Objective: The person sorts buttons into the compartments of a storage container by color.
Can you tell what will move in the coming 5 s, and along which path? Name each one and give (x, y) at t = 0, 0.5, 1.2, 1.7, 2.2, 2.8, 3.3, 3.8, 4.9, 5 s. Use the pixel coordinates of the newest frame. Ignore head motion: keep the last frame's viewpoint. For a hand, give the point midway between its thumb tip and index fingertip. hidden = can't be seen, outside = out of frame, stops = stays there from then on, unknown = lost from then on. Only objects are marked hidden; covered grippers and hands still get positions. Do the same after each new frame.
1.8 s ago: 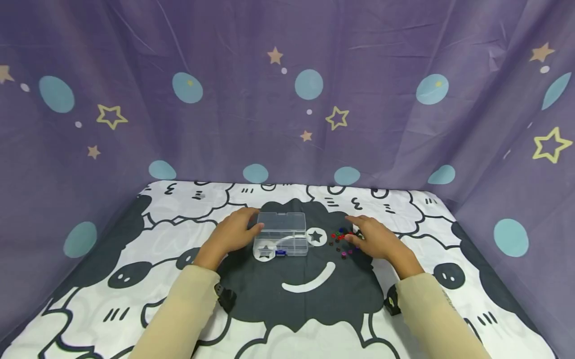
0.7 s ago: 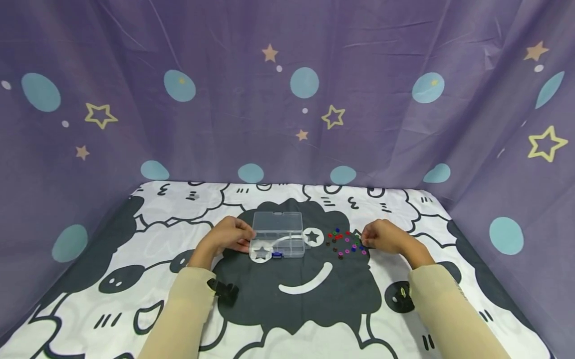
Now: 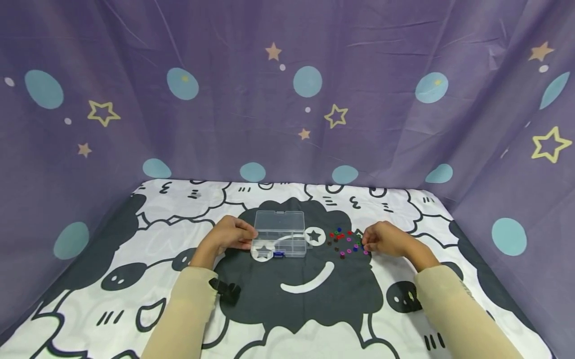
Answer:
blue button: (366, 252) (365, 250) (359, 241) (345, 237) hidden hidden hidden hidden (297, 238) (297, 238)
right hand: (359, 248) (359, 248) (355, 240) (340, 237) (324, 237) (314, 235) (306, 234) (299, 236) stops

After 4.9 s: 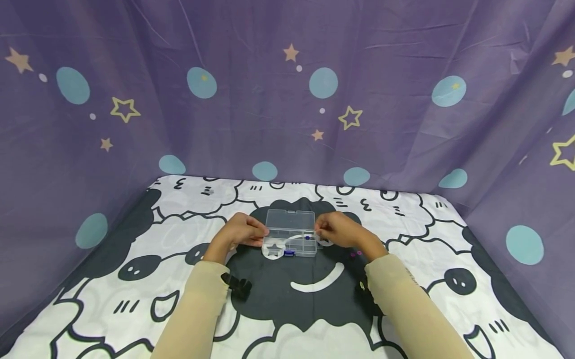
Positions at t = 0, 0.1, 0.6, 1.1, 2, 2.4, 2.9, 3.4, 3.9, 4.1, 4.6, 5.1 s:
blue button: (350, 231) (350, 231) (350, 231) (350, 231) (350, 231) (350, 230) (351, 229) (349, 227) (346, 226) (343, 227) (334, 229) (326, 230)
right hand: (310, 232) (313, 231) (325, 228) (337, 228) (345, 232) (345, 232) (347, 230) (345, 229) (340, 228) (337, 228) (327, 229) (320, 230)

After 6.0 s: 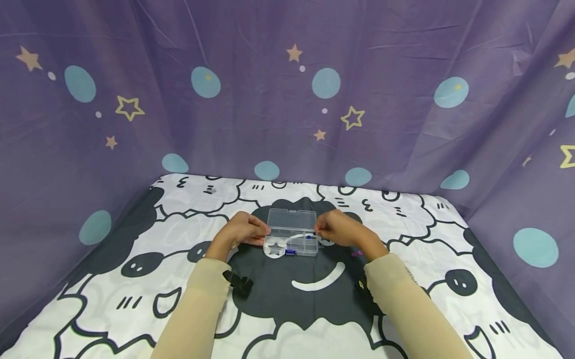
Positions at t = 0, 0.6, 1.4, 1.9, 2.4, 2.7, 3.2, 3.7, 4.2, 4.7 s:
right hand: (312, 234) (313, 235) (330, 236) (345, 238) (355, 246) (361, 251) (361, 252) (364, 253) (368, 252) (364, 247)

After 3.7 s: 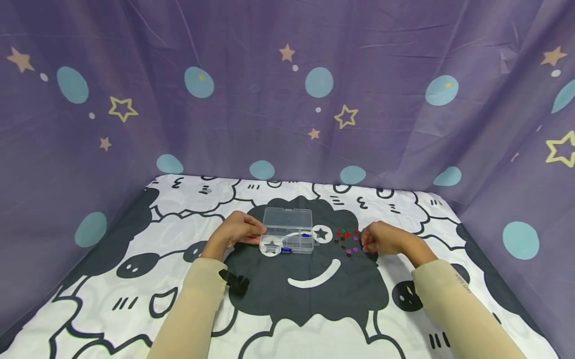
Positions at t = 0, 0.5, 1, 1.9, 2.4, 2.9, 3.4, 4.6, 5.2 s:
blue button: (364, 247) (364, 246) (362, 241) (345, 233) (335, 233) (326, 232) (318, 233) (309, 236) (309, 236)
right hand: (359, 250) (363, 249) (359, 244) (339, 234) (330, 234) (320, 232) (314, 233) (309, 233) (323, 227)

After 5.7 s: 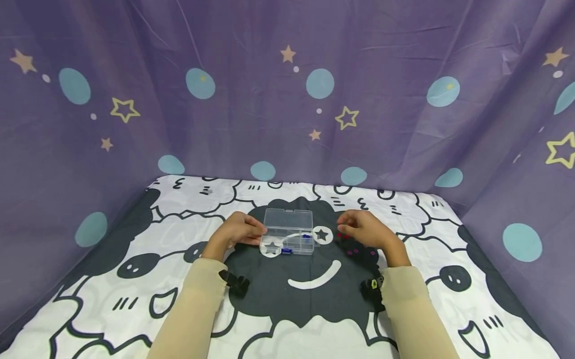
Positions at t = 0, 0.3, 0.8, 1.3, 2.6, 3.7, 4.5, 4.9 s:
green button: hidden hidden hidden (367, 236) (368, 236) (346, 230) (327, 234) (316, 237)
right hand: (332, 227) (340, 226) (356, 231) (364, 236) (363, 240) (339, 230) (322, 235) (312, 240)

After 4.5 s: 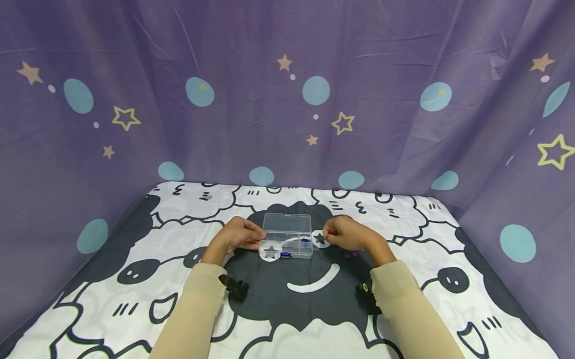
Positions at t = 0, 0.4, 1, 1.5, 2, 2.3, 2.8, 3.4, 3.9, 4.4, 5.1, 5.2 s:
green button: (325, 237) (315, 240) (308, 246) (306, 250) stops
right hand: (320, 238) (311, 242) (303, 245) (308, 243) (319, 236) (327, 232) (336, 234) stops

